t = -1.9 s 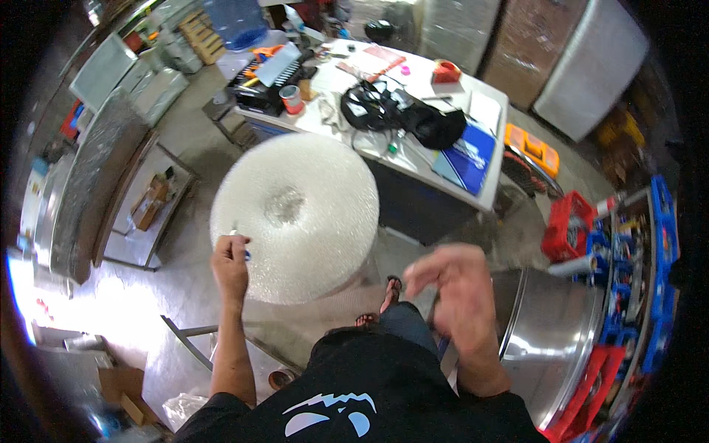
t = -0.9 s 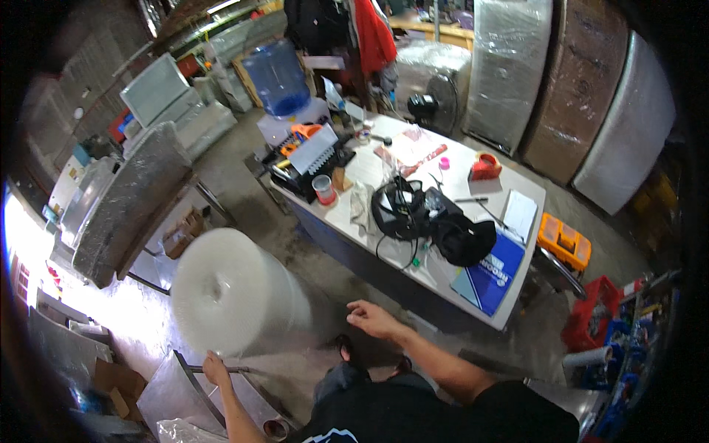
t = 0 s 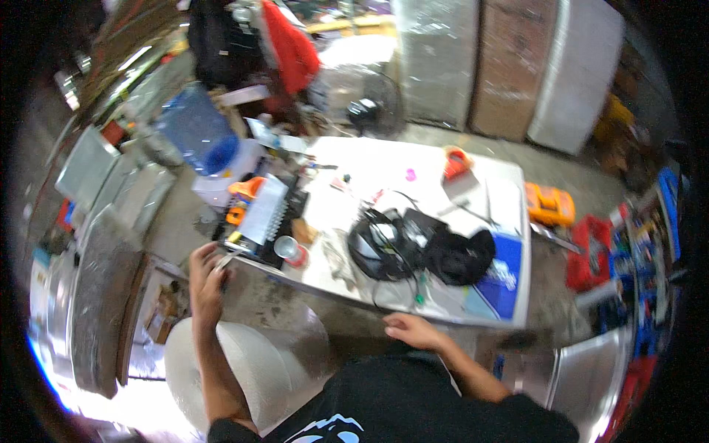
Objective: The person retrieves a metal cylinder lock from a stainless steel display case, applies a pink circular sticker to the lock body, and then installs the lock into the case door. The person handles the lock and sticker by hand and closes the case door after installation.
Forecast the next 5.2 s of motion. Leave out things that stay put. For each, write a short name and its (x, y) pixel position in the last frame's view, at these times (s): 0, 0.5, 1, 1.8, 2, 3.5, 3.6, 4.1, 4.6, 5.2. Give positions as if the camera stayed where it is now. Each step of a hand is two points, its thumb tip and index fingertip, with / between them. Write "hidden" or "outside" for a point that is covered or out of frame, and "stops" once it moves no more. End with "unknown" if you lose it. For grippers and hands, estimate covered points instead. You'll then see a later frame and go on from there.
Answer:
small metal scissors: (225, 261) (245, 64) (249, 24) hidden hidden hidden hidden hidden hidden hidden
left hand: (218, 266)/(215, 247) (244, 61)/(241, 59) (252, 23)/(251, 23) (256, 0)/(256, 2) outside/(257, 2) (353, 51)/(357, 51) (369, 84)/(378, 81) (517, 298)/(522, 297) (545, 403)/(550, 396) (550, 413)/(556, 407)
right hand: (387, 331)/(386, 321) (424, 281)/(423, 275) (428, 278)/(429, 271) (428, 251)/(433, 247) (425, 246)/(428, 242) (413, 271)/(422, 267) (421, 288)/(430, 282) (511, 401)/(512, 396) (538, 437)/(539, 438) (541, 428)/(548, 426)

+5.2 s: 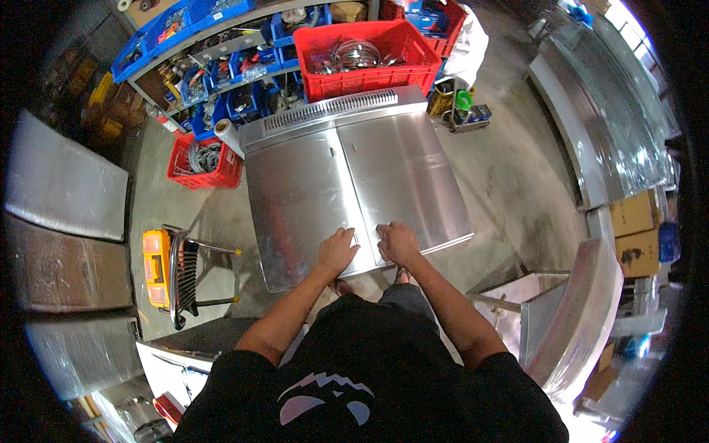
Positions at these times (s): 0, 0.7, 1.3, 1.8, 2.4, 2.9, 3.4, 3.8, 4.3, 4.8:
hinged stainless steel lid: (301, 205) (292, 199) (205, 228) (221, 237) stops
hinged stainless steel lid: (405, 183) (404, 183) (405, 184) (437, 145) (493, 152) (482, 174) stops
brass valve with blue handle: hidden hidden (340, 201) (340, 201) (340, 201) (341, 202) (340, 199) (351, 235) (350, 216) (365, 243)
short straight steel pipe: hidden hidden hidden (345, 180) (345, 180) (347, 181) (347, 182) (368, 228) (375, 239) (392, 249)
steel elbow fitting: hidden hidden (335, 212) (335, 212) (335, 212) (336, 214) (332, 210) (332, 240) (325, 191) (342, 240)
left hand: (359, 246)/(352, 233) (334, 251)/(329, 235) (148, 272)/(163, 270) (177, 275)/(182, 281) (185, 265)/(183, 269) (340, 220)/(326, 216) (333, 214)/(324, 213) (319, 227)/(315, 234) (316, 167)/(331, 171) (340, 235)/(339, 226)
right hand: (384, 244)/(380, 231) (376, 240)/(377, 228) (361, 232)/(357, 209) (465, 198)/(465, 158) (545, 168)/(558, 160) (522, 181)/(526, 191) (523, 188)/(531, 183) (408, 224)/(408, 203) (358, 247)/(355, 244) (380, 264)/(385, 260)

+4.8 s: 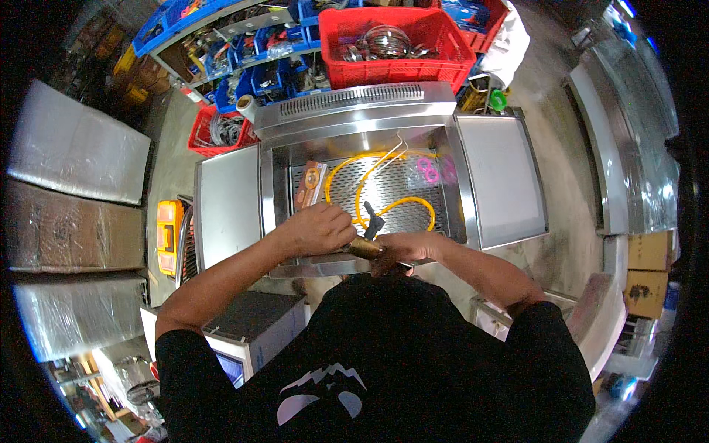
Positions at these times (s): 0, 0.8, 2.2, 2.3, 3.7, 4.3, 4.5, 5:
brass valve with blue handle: (364, 248) (367, 233) (383, 232) (381, 232) (354, 251) (361, 254) (365, 255) (351, 253)
short straight steel pipe: (392, 258) (385, 237) (403, 237) (402, 234) (374, 265) (381, 267) (382, 269) (369, 269)
steel elbow fitting: (341, 243) (346, 229) (361, 231) (357, 232) (332, 239) (342, 242) (347, 244) (329, 232)
left hand: (340, 238)/(340, 228) (357, 240)/(347, 226) (367, 221)/(365, 234) (361, 213)/(364, 228) (341, 230)/(342, 233) (349, 232)/(346, 240) (353, 234)/(352, 240) (335, 219)/(335, 227)
right hand: (377, 271)/(383, 267) (385, 243)/(385, 226) (405, 248)/(408, 234) (406, 238)/(409, 223) (364, 273)/(371, 258) (371, 278)/(381, 261) (376, 275)/(387, 259) (365, 278)/(373, 261)

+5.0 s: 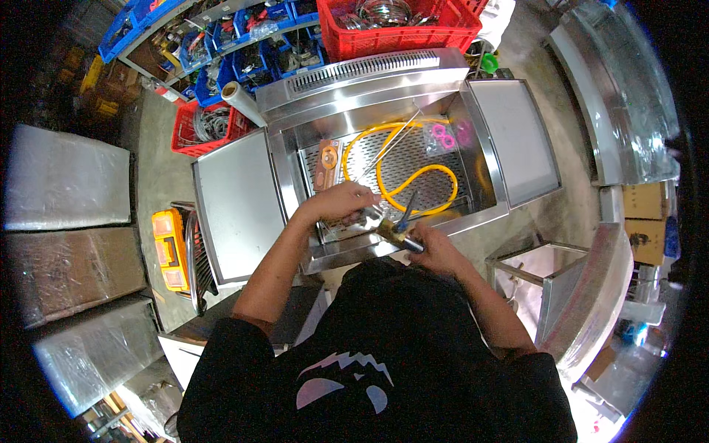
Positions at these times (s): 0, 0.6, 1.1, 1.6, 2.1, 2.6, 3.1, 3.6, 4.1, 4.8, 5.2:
brass valve with blue handle: (392, 231) (425, 246) (434, 245) (452, 219) (478, 234) (509, 224) (486, 217) (492, 220) (499, 232) (491, 226) (497, 241)
short straight steel pipe: (412, 245) (444, 258) (453, 260) (466, 236) (486, 254) (510, 243) (487, 237) (492, 240) (496, 250) (489, 246) (493, 259)
steel elbow fitting: (371, 213) (358, 224) (351, 230) stops
orange-brown printed packet: (327, 165) (328, 164) (327, 162) (365, 38) (431, 17) stops
yellow hose: (393, 171) (393, 171) (393, 171) (393, 171) (393, 171) (395, 171) (431, 131) outside outside outside outside
clear bag of pink tape rolls: (441, 136) (441, 136) (441, 136) (441, 136) (441, 136) (441, 136) (437, 143) outside hidden hidden hidden
left hand: (375, 198)/(371, 206) (352, 198)/(337, 182) (337, 181)/(308, 164) (373, 51)/(354, 43) (414, 177)/(411, 171) (382, 201)/(381, 194) (411, 115)/(412, 100) unknown
right hand: (411, 255)/(415, 236) (437, 266)/(451, 253) (447, 268)/(460, 256) (459, 243)/(474, 236) (480, 259)/(492, 254) (500, 244)/(512, 248) (478, 239)/(490, 241) (481, 240)/(494, 243) (487, 248)/(497, 253) (480, 245)/(491, 249) (484, 258)/(493, 263)

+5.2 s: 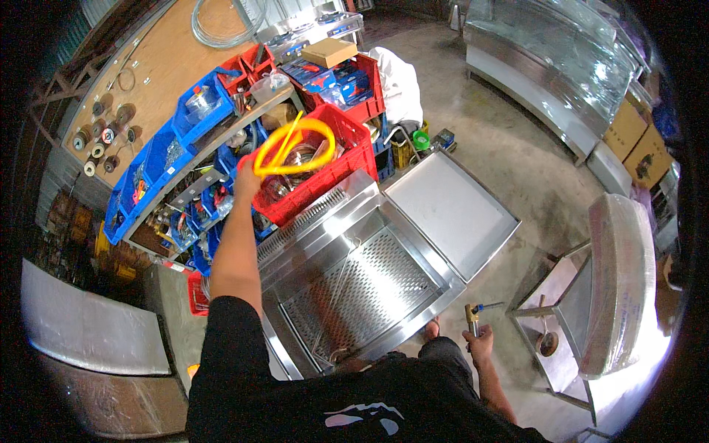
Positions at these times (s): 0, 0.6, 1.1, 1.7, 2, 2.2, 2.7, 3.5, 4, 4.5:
brass valve with blue handle: (472, 312) (451, 299) (388, 339) (374, 332) (353, 305) (364, 303) (375, 297) (395, 286) (396, 290) (353, 295)
short straight steel pipe: (475, 329) (461, 319) (411, 347) (391, 325) (384, 317) (389, 315) (400, 306) (418, 294) (420, 299) (426, 305)
yellow hose: (294, 150) (288, 167) stops
left hand: (257, 171)/(252, 162) (315, 187)/(304, 169) (388, 355)/(407, 314) (392, 335)/(379, 330) (379, 308)/(369, 308) (387, 310)/(373, 310) (394, 294)/(386, 302) (402, 280)/(400, 291) (406, 285)/(405, 295) (369, 289)/(366, 298)
right hand: (464, 333)/(477, 332) (452, 328)/(458, 317) (411, 367)/(388, 352) (394, 344)/(394, 333) (379, 324)/(385, 301) (382, 326)/(387, 309) (397, 316)/(393, 299) (421, 301)/(419, 286) (419, 309)/(424, 293) (422, 314)/(422, 298)

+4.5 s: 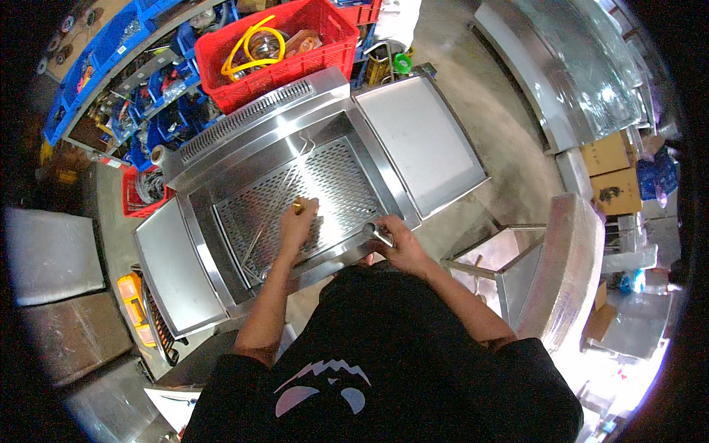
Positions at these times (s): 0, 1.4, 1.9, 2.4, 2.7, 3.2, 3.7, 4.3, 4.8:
brass valve with blue handle: (298, 206) (294, 240) stops
short straight steel pipe: (379, 235) (379, 205) (404, 181) (409, 194) (455, 182) (446, 168) (488, 187) (480, 133) (491, 144)
clear bag of pink tape rolls: hidden outside outside outside outside outside outside outside (469, 80)
left hand: (316, 201)/(310, 211) (393, 199)/(382, 206) (414, 177)/(412, 183) (418, 182)/(416, 189) (457, 170)/(460, 177) (450, 156)/(451, 164) (480, 176)/(486, 176) (476, 121)/(484, 128) (486, 128)/(478, 136)
right hand: (372, 244)/(375, 225) (416, 118)/(413, 116) (478, 153)/(475, 146) (481, 113)/(477, 111) (475, 94)/(472, 93) (437, 57)/(433, 54) (321, 12)/(319, 13) outside (468, 76)/(455, 79)

